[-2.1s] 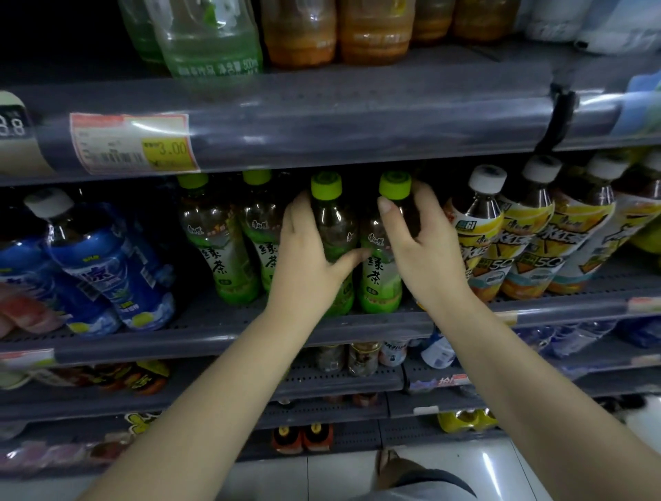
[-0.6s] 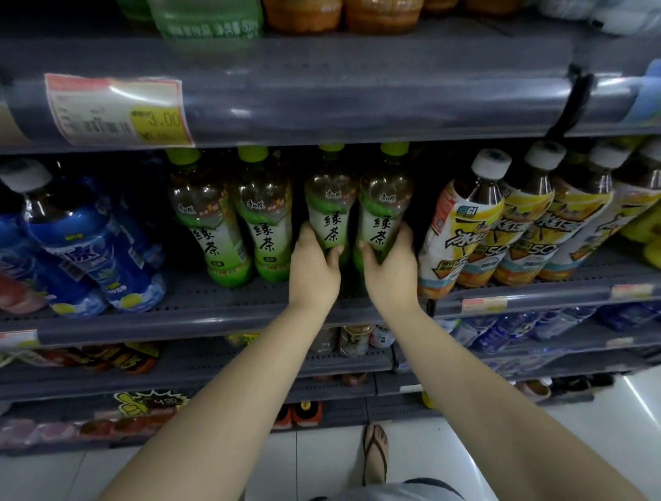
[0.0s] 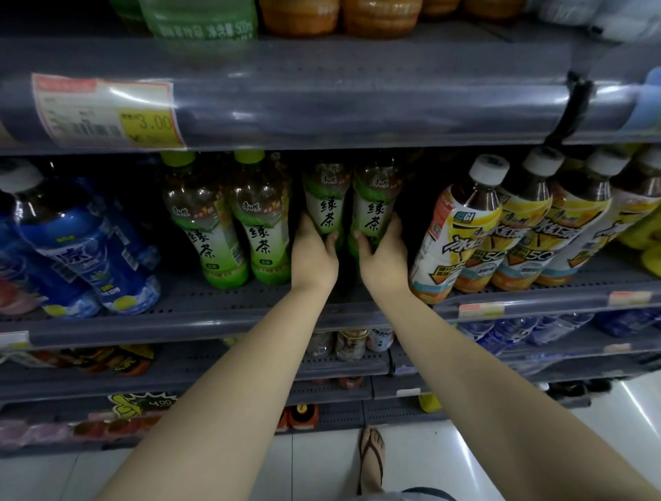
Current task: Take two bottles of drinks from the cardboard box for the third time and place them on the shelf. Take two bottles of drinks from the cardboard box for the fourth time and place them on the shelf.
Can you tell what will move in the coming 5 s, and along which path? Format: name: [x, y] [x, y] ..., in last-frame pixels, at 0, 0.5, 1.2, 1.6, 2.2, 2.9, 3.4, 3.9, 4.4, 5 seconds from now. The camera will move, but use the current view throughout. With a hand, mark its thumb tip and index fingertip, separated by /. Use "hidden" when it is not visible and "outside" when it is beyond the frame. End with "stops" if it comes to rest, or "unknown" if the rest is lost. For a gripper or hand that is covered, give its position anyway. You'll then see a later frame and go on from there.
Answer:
left hand: [330, 232]/[314, 214] [317, 276]/[296, 243] outside outside outside outside outside outside outside outside
right hand: [360, 229]/[386, 212] [349, 266]/[363, 248] outside outside outside outside outside outside outside outside/[156, 498]

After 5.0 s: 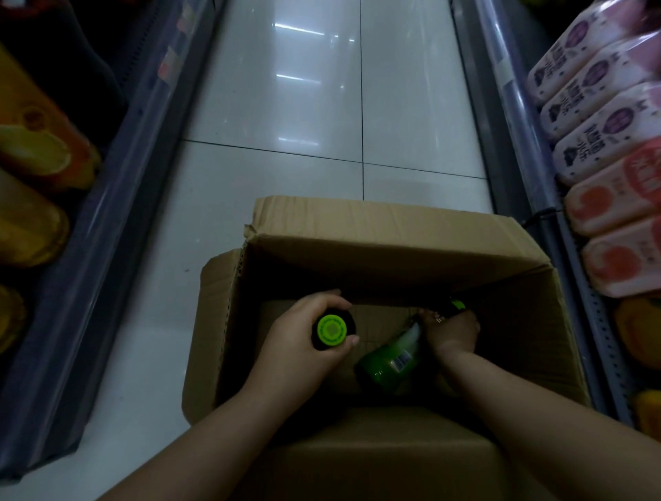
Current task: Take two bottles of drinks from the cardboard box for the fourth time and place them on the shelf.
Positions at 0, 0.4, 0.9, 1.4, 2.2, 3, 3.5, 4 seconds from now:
green tea bottle: [333, 330] [323, 322] [324, 312] [332, 314] hidden hidden hidden hidden
green tea bottle: [403, 352] [400, 351] [394, 346] [383, 325] hidden hidden hidden hidden
left hand: [358, 339]/[356, 303] [346, 331]/[345, 298] [349, 318]/[342, 289] [358, 325]/[342, 281] unknown
right hand: [423, 311]/[459, 315] [417, 305]/[442, 319] [408, 308]/[441, 306] [380, 326]/[397, 281] unknown

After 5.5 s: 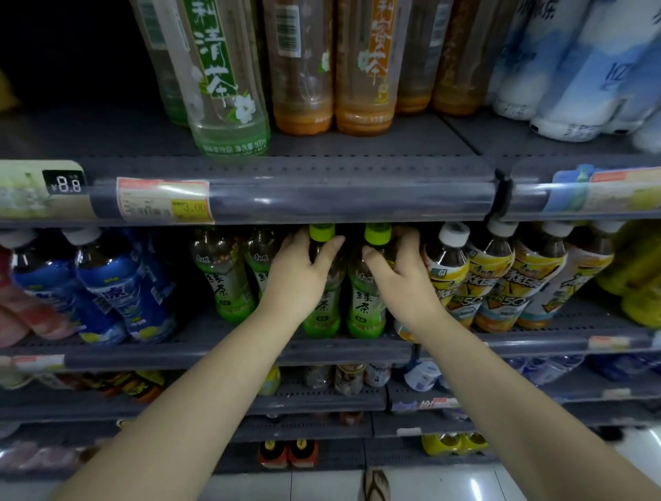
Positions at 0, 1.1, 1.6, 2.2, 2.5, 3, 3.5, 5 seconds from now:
green tea bottle: [223, 271] [223, 271] [223, 271] [223, 271] [221, 268] [215, 275] [210, 280] [212, 285]
green tea bottle: [262, 258] [262, 258] [262, 258] [262, 258] [266, 267] [266, 273] [265, 276] [264, 284]
left hand: [338, 235]/[325, 222] [337, 309]/[312, 284] [339, 311]/[317, 287] [227, 301]/[196, 285] [242, 291]/[208, 272] [240, 299]/[221, 288] [239, 309]/[215, 294] [338, 314]/[317, 291]
right hand: [364, 247]/[380, 230] [351, 314]/[379, 288] [355, 316]/[381, 294] [265, 348]/[295, 307] [250, 312]/[295, 277] [259, 302]/[281, 297] [255, 316]/[281, 304] [359, 312]/[378, 300]

